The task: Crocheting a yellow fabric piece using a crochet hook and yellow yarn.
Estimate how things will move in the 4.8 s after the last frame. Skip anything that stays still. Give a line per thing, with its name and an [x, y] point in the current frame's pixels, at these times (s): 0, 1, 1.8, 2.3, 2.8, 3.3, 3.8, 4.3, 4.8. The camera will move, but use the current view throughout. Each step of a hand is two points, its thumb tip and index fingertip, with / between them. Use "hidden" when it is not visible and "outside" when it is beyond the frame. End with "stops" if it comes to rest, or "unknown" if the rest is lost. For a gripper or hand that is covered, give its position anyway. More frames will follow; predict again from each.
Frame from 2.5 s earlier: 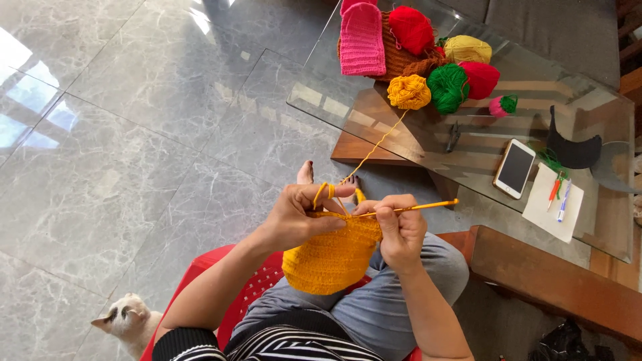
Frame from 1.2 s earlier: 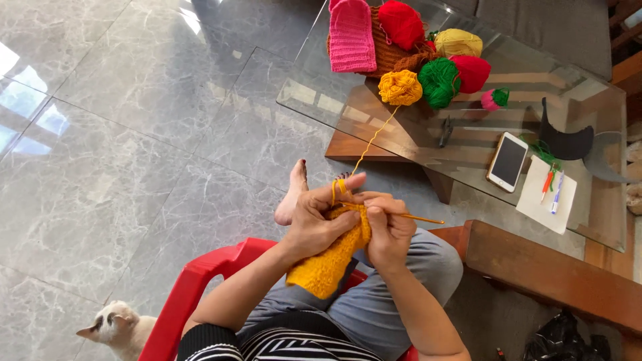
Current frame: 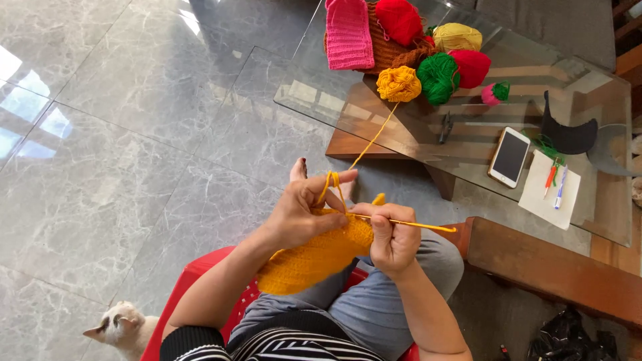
yellow crocheted fabric piece: [311, 259] [337, 240] [298, 261] [327, 255] [308, 261] [303, 266] [343, 285] [323, 290] [302, 292]
orange crochet hook: [403, 223] hidden [407, 199] [411, 220] [420, 222] [414, 237] [407, 256] [390, 250] [393, 268]
left hand: [346, 221]/[354, 178] [352, 196]/[331, 140] [337, 222]/[355, 163] [347, 209]/[329, 151] [337, 223]/[345, 167] [339, 224]/[346, 167] [354, 235]/[329, 176] [332, 237]/[303, 182] [320, 237]/[315, 185]
right hand: [377, 216]/[370, 214] [358, 192]/[347, 194] [383, 204]/[376, 202] [382, 212]/[376, 206] [393, 220]/[386, 215] [386, 234]/[377, 226] [383, 246]/[376, 236] [381, 247]/[374, 238] [372, 257]/[363, 253]

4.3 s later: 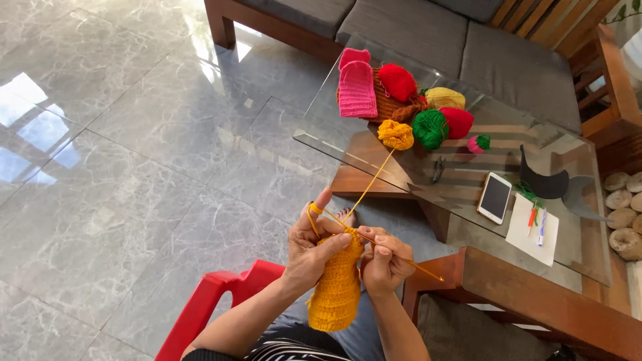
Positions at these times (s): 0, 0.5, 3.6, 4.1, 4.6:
yellow crocheted fabric piece: [336, 284] [320, 280] hidden hidden [489, 285]
orange crochet hook: [393, 253] [396, 267] hidden hidden [589, 281]
golden yellow yarn ball: [395, 134] [395, 134] [389, 110] [395, 97] [387, 84]
left hand: [345, 238]/[323, 192] [338, 234]/[334, 194] [388, 135]/[375, 116] [407, 66]/[400, 76] unknown
right hand: [386, 249]/[380, 243] [378, 256]/[370, 256] unknown

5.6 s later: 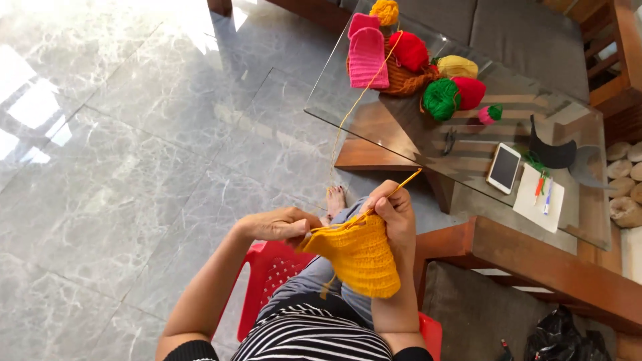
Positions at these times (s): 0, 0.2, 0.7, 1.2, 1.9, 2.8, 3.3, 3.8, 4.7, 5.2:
yellow crocheted fabric piece: [361, 255] [358, 232] [358, 240] [371, 277] [390, 274] [352, 278] [345, 279] [350, 277] [344, 278] [358, 281]
orange crochet hook: [391, 194] [389, 176] [381, 192] [404, 224] [419, 224] [415, 263] [410, 223] [417, 242] [429, 252] [415, 247]
left hand: [314, 227]/[323, 237] [307, 224]/[297, 230] [302, 210]/[282, 222] [356, 239]/[336, 182] [363, 253]/[368, 229] [377, 241]/[343, 178] [365, 249]/[345, 179] [366, 246]/[352, 186] [370, 250]/[362, 190] [377, 240]/[362, 189]
right hand: [375, 197]/[370, 206] [371, 183]/[368, 191] [369, 197]/[363, 203] [394, 222]/[387, 228] [410, 223]/[402, 229] [389, 233]/[388, 229] [412, 223]/[401, 226] [402, 241]/[395, 240] [417, 253]/[405, 247] [386, 234]/[385, 231]

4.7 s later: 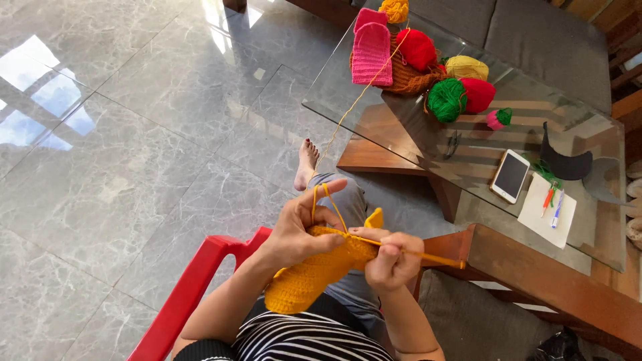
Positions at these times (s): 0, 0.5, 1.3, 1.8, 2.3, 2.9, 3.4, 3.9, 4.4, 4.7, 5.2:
yellow crocheted fabric piece: [313, 273] [329, 278] [318, 275] [341, 278] [335, 272] [309, 287] [336, 272] [344, 268] [344, 266] [336, 274] [318, 279]
orange crochet hook: [407, 252] [394, 246] [408, 250] [393, 246] [408, 260] [422, 260] [397, 227] [396, 224] [397, 231] [404, 244] [402, 237]
left hand: [346, 246]/[343, 181] [354, 236]/[342, 181] [352, 239]/[354, 187] [360, 233]/[348, 179] [359, 232]/[356, 185] [343, 256]/[366, 233] [365, 235]/[367, 200] [349, 239]/[315, 152] [322, 210]/[337, 202] [359, 238]/[353, 186] [344, 249]/[359, 202]
right hand: [393, 252]/[382, 246] [365, 230]/[364, 227] [401, 245]/[390, 243] [368, 228]/[366, 224] [388, 249]/[381, 235] [408, 260]/[396, 254] [391, 220]/[380, 223] [394, 218]/[381, 223] [392, 226]/[380, 227] [389, 234]/[378, 231] [401, 240]/[384, 237]

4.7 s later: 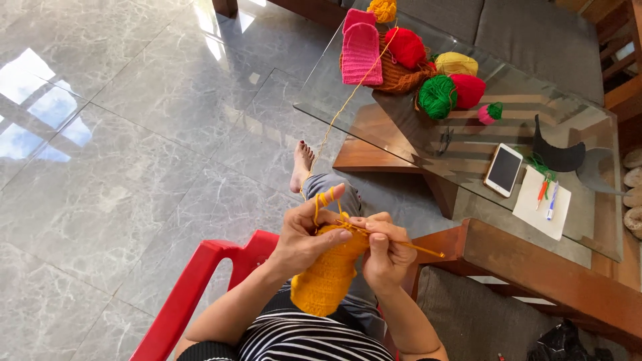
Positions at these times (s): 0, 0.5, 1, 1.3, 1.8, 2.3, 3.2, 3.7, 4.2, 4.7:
yellow crocheted fabric piece: [327, 273] [309, 279] [304, 277] [328, 268] [334, 272] [312, 284] [334, 277] [354, 271] [323, 267] [312, 271]
orange crochet hook: [393, 241] [392, 235] [387, 224] [387, 230] [395, 222] [395, 231] [378, 227] [392, 220] [380, 267] [389, 215]
left hand: [350, 237]/[341, 185] [334, 248]/[349, 201] [337, 245]/[348, 199] [352, 240]/[345, 191] [349, 229]/[338, 179] [333, 238]/[345, 193] [354, 237]/[352, 192] [302, 233]/[310, 236] [357, 238]/[333, 172] [348, 246]/[339, 185]
right hand: [378, 231]/[367, 229] [390, 238]/[374, 235] [384, 224]/[369, 228] [379, 224]/[367, 224] [386, 217]/[375, 219] [393, 230]/[379, 229] [384, 226]/[369, 229] [396, 217]/[382, 222] [360, 233]/[363, 233] [396, 215]/[381, 217]

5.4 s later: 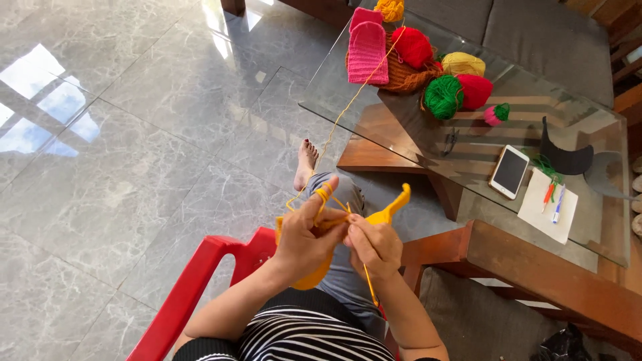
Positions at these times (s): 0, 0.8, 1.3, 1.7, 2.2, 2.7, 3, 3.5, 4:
yellow crocheted fabric piece: [315, 269] [324, 277] [360, 277] [340, 277] [328, 280] [321, 275] [319, 283] [339, 284] [332, 277]
orange crochet hook: [365, 266] [408, 242] [424, 236] [416, 247] [414, 246] [412, 244] [410, 234] [390, 269] [415, 248]
left hand: [346, 227]/[338, 180] [355, 239]/[354, 207] [332, 211]/[324, 215] [363, 267]/[332, 163] [361, 241]/[339, 169] [355, 237]/[336, 167] [351, 247]/[351, 180] [359, 240]/[340, 181] [353, 234]/[339, 171]
right hand: [347, 239]/[349, 233] [397, 239]/[383, 237] [415, 233]/[401, 235] [394, 237]/[383, 234] [374, 238]/[370, 233] [404, 237]/[389, 236] [411, 233]/[393, 236] [360, 232]/[364, 228] [400, 244]/[387, 232]

